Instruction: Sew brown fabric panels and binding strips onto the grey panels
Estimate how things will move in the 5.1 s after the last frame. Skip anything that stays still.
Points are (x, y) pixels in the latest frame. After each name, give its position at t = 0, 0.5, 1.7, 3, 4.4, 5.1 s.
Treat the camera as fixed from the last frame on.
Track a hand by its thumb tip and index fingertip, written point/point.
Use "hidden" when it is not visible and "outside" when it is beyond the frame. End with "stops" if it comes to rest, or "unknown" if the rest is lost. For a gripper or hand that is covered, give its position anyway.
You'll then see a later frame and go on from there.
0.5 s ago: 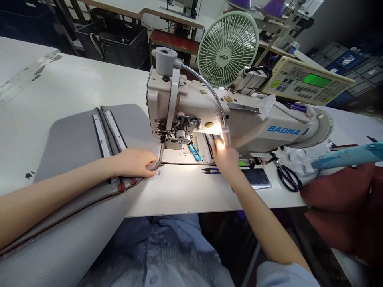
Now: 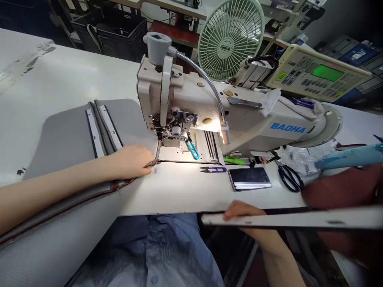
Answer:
grey padded panel with sewn brown leather face: (81, 183) (86, 175) (92, 173) (92, 177) (92, 166) (89, 154)
white binding strip with black edge: (293, 219) (155, 222) (152, 214) (150, 210) (149, 192) (149, 185)
left hand: (149, 166)/(142, 168) (149, 162)/(141, 165) (152, 162)/(148, 166) (155, 155)/(150, 160) (155, 150)/(155, 152) (154, 157)/(155, 157)
right hand: (231, 221)/(222, 220) (157, 178)/(153, 170) (154, 175)/(149, 166) (156, 169)/(152, 163) (154, 172)/(152, 161) (153, 175)/(155, 170)

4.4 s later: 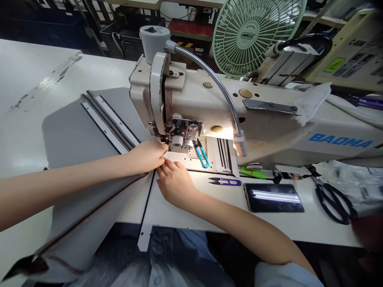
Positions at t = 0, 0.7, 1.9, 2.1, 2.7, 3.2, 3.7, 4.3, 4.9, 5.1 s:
grey padded panel with sewn brown leather face: (96, 171) (92, 159) (102, 141) (105, 136) (104, 129) (108, 126) (110, 114) (111, 107) (114, 102) (113, 102)
white binding strip with black edge: (150, 201) (152, 193) (156, 185) (155, 182) hidden hidden hidden hidden hidden hidden
left hand: (160, 156)/(160, 159) (158, 164)/(160, 164) (157, 164)/(164, 153) (157, 162)/(163, 154) (161, 158)/(165, 159) (153, 171)/(159, 168) (156, 156)/(161, 156) (157, 150)/(163, 154) stops
right hand: (157, 180)/(157, 167) (156, 183)/(159, 177) (161, 176)/(159, 168) (161, 175)/(158, 169) (162, 171)/(160, 165) (164, 176)/(163, 179) (167, 165)/(163, 162) (169, 159)/(167, 154) (169, 159)/(163, 156) (169, 158)/(163, 157)

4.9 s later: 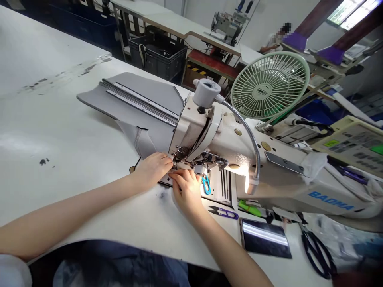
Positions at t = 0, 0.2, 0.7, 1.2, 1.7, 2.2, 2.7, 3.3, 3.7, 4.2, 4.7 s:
grey padded panel with sewn brown leather face: (138, 113) (137, 114) (139, 112) (116, 133) (44, 210) outside (65, 254) (56, 265) hidden hidden outside
left hand: (167, 167)/(169, 170) (167, 166)/(168, 170) (167, 162)/(171, 164) (129, 170)/(137, 164) outside unknown
right hand: (175, 178)/(169, 174) (175, 178)/(169, 176) (176, 177)/(168, 175) (174, 181)/(166, 177) (136, 176)/(137, 176) (112, 167)/(118, 163) (166, 194)/(158, 197) (157, 217)/(159, 188) outside outside outside

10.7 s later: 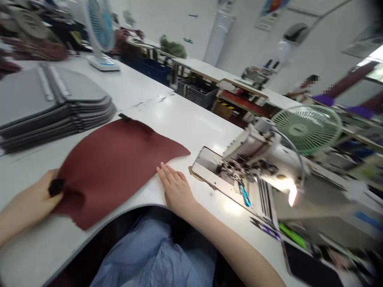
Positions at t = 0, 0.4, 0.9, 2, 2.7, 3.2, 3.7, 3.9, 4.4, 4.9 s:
curved brown fabric panel with black tabs: (117, 169) (129, 165) (152, 191) (153, 199) (178, 226) (191, 221) (192, 222) stops
grey padded panel with two white strips: (49, 92) (49, 92) (49, 92) (71, 94) (174, 164) (183, 164) (186, 163) stops
left hand: (66, 185)/(80, 166) (108, 208)/(122, 195) (159, 175)/(162, 173) (107, 96)/(100, 100) (202, 183)/(207, 183) (203, 187)/(214, 184) (202, 185)/(214, 184) (204, 185)/(214, 184) (208, 186)/(215, 184) (209, 187)/(213, 186)
right hand: (167, 185)/(158, 167) (163, 164)/(153, 153) (183, 176)/(178, 164) (190, 169)/(184, 158) (200, 201)/(192, 190) (205, 212)/(197, 196) (205, 210)/(198, 196) (207, 210)/(198, 196) (211, 208)/(203, 196) (209, 209)/(203, 198)

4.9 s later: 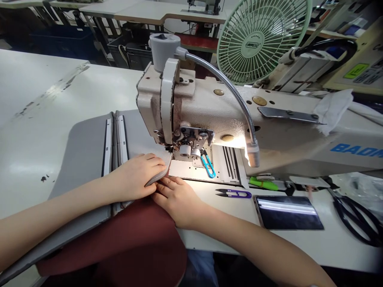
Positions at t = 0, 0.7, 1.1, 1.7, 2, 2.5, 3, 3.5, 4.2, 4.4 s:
curved brown fabric panel with black tabs: (135, 243) (135, 242) (134, 240) (126, 241) (120, 248) (117, 245) (105, 238) (108, 216) (120, 218) (116, 220)
grey padded panel with two white strips: (103, 166) (106, 164) (111, 162) (116, 158) (116, 156) (124, 159) (112, 155) (108, 151) (120, 150) (121, 151)
left hand: (153, 180)/(163, 173) (149, 177)/(162, 172) (154, 170)/(165, 168) (156, 164)/(165, 162) (161, 162)/(163, 163) (135, 185)/(153, 164) (151, 184)/(162, 168) (158, 172)/(165, 161) (156, 175)/(166, 166) (156, 176)/(163, 166)
right hand: (160, 207)/(152, 196) (166, 198)/(155, 183) (168, 193)/(159, 176) (165, 183)/(160, 171) (164, 177)/(161, 169) (162, 187)/(158, 174) (151, 214)/(148, 193) (152, 197)/(150, 181) (141, 234)/(134, 208) (142, 230)/(131, 209)

